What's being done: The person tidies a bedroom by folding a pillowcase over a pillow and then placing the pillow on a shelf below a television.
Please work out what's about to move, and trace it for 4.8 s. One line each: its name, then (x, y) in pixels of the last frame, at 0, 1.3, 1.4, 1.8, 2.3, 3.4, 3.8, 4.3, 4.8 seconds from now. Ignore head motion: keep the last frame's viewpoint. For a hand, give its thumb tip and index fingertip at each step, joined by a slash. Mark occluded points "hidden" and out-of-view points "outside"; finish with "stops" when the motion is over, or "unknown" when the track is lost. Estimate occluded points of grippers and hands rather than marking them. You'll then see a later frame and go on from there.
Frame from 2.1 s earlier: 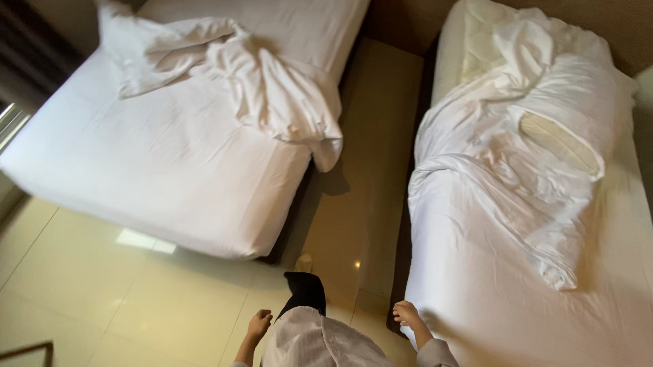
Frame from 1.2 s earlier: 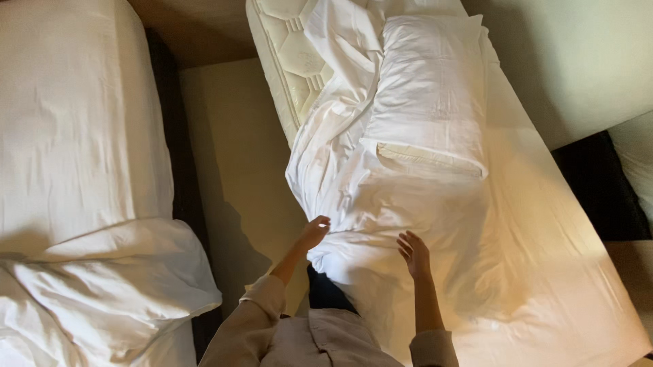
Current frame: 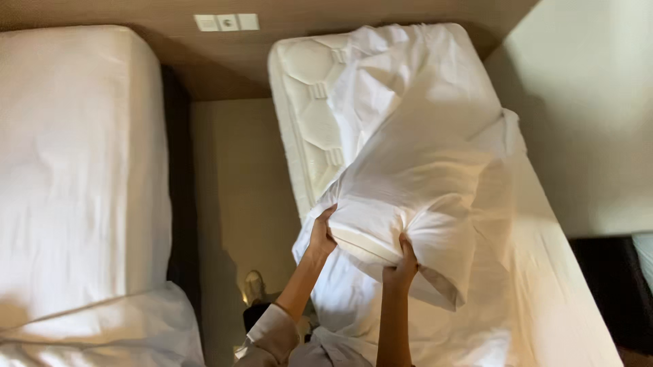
white pillow in pillowcase: (418, 189) outside (10, 168) (3, 168) outside outside outside outside outside
left hand: (336, 207)/(342, 212) (0, 223)/(11, 236) (26, 227)/(42, 245) (11, 220)/(35, 237) (8, 213)/(17, 216) (13, 248)/(7, 247) outside outside/(11, 240) outside/(4, 239)
right hand: (402, 239)/(405, 239) (56, 171)/(85, 178) (64, 173)/(109, 180) (54, 172)/(84, 176) (29, 171)/(57, 177) (68, 184)/(71, 172) (25, 223)/(10, 221) (23, 197)/(36, 195) (82, 174)/(68, 161)

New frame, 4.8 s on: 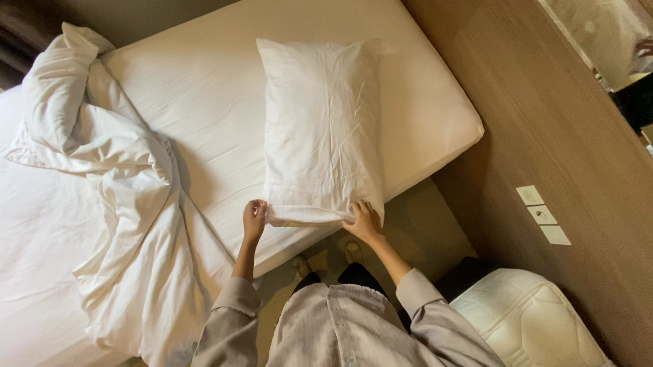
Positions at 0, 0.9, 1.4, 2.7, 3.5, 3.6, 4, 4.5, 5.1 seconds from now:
white pillow in pillowcase: (322, 133) (330, 131) (337, 132) (320, 131) (319, 127) (319, 125) (321, 127) (328, 128) (330, 132)
left hand: (269, 199)/(267, 202) (334, 217)/(336, 189) (326, 212)/(336, 195) (277, 206)/(274, 202) (273, 194)/(273, 190) (269, 192)/(271, 191) (308, 206)/(304, 189) (331, 192)/(339, 191) (314, 189)/(324, 185)
right hand: (342, 224)/(349, 211) (389, 205)/(384, 194) (381, 197)/(385, 196) (334, 183)/(335, 191) (337, 181)/(337, 185) (336, 182)/(336, 187) (338, 185)/(338, 183) (372, 203)/(372, 198) (386, 192)/(382, 192)

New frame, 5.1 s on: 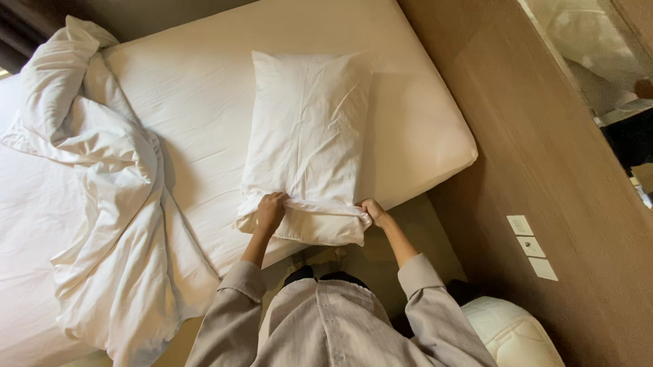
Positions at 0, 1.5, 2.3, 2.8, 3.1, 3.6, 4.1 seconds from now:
white pillow in pillowcase: (306, 147) (307, 150) (307, 152) (307, 150) (308, 150) (299, 157) (300, 159)
left hand: (284, 203)/(294, 200) (268, 211)/(283, 204) (265, 208)/(280, 203) (283, 220)/(283, 212) (280, 209)/(279, 213) (282, 214)/(284, 197) (282, 215)/(285, 206)
right hand: (358, 212)/(354, 212) (309, 195)/(311, 199) (276, 198)/(274, 191) (299, 186)/(293, 191) (299, 189)/(289, 190) (281, 205)/(279, 199) (272, 206)/(275, 200)

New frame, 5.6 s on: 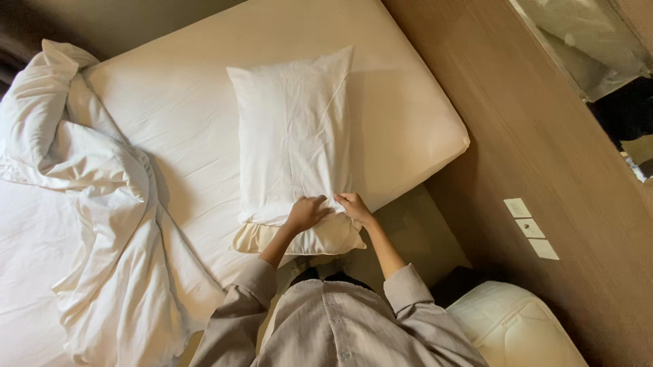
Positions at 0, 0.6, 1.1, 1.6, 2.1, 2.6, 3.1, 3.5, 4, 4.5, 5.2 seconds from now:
white pillow in pillowcase: (294, 155) (299, 150) (307, 142) (237, 172) (193, 206) (182, 219) (197, 218) (195, 216) (203, 218) (200, 213) (196, 211)
left hand: (336, 214)/(332, 200) (337, 200)/(335, 195) (332, 190)/(334, 195) (242, 246)/(247, 234) (219, 285)/(210, 260) (199, 269)/(202, 263) (214, 256)/(210, 253) (210, 261)/(205, 249) (205, 269)/(216, 254) (202, 265)/(204, 248) (233, 230)/(238, 238)
right hand: (332, 194)/(330, 202) (355, 199)/(354, 194) (349, 185)/(342, 180) (239, 256)/(242, 252) (235, 261)/(241, 265) (203, 281)/(205, 264) (243, 248)/(227, 249) (228, 241)/(227, 243) (233, 249)/(242, 249) (267, 237)/(260, 230) (257, 247)/(260, 233)

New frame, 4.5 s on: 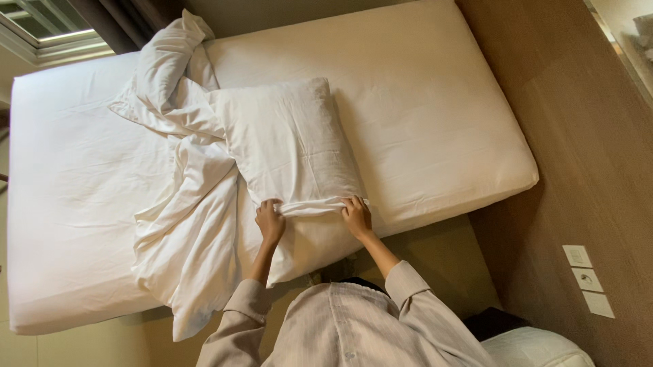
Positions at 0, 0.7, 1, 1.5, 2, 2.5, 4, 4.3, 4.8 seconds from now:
white pillow in pillowcase: (292, 171) (291, 168) (293, 166) (319, 173) (317, 173) (315, 174) (303, 175) (304, 178) (306, 171)
left hand: (280, 218)/(286, 204) (320, 192)/(318, 202) (322, 192)/(319, 204) (348, 204)/(343, 206) (316, 232)/(318, 223) (298, 219)/(296, 210) (291, 199)/(282, 209) (296, 201)/(293, 188) (341, 205)/(332, 180)
right hand: (343, 208)/(339, 201) (335, 213)/(338, 203) (360, 194)/(357, 191) (372, 198)/(372, 190) (340, 215)/(336, 204) (334, 216)/(325, 209) (330, 198)/(326, 200) (343, 198)/(335, 189) (363, 193)/(358, 189)

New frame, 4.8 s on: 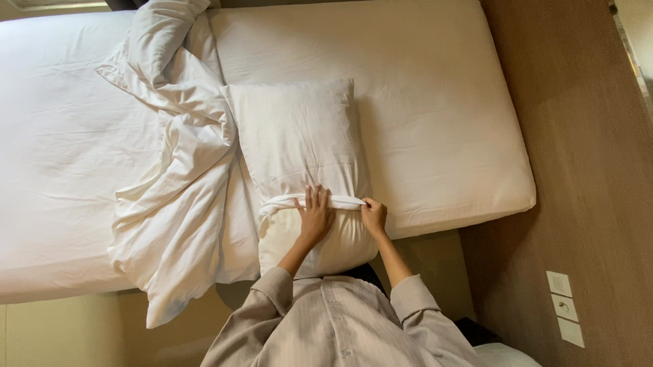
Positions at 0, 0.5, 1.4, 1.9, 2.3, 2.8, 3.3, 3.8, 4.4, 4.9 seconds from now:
white pillow in pillowcase: (304, 175) (312, 173) (317, 169) (317, 170) (315, 176) (313, 179) (327, 177) (314, 178) (318, 173) (320, 167)
left hand: (336, 216)/(330, 189) (327, 190)/(325, 186) (320, 192)/(318, 183) (312, 198)/(314, 188) (306, 197)/(306, 202) (294, 213)/(284, 202) (312, 185)/(307, 198) (295, 181)/(290, 179) (337, 177)/(344, 163) (334, 174)/(345, 162)
right hand: (360, 205)/(356, 201) (358, 196)/(353, 194) (368, 182)/(362, 186) (345, 200)/(342, 185) (345, 193)/(350, 198) (347, 173)/(348, 177) (363, 165)/(364, 171) (356, 184)/(360, 183) (359, 167)/(359, 173) (355, 182)/(361, 168)

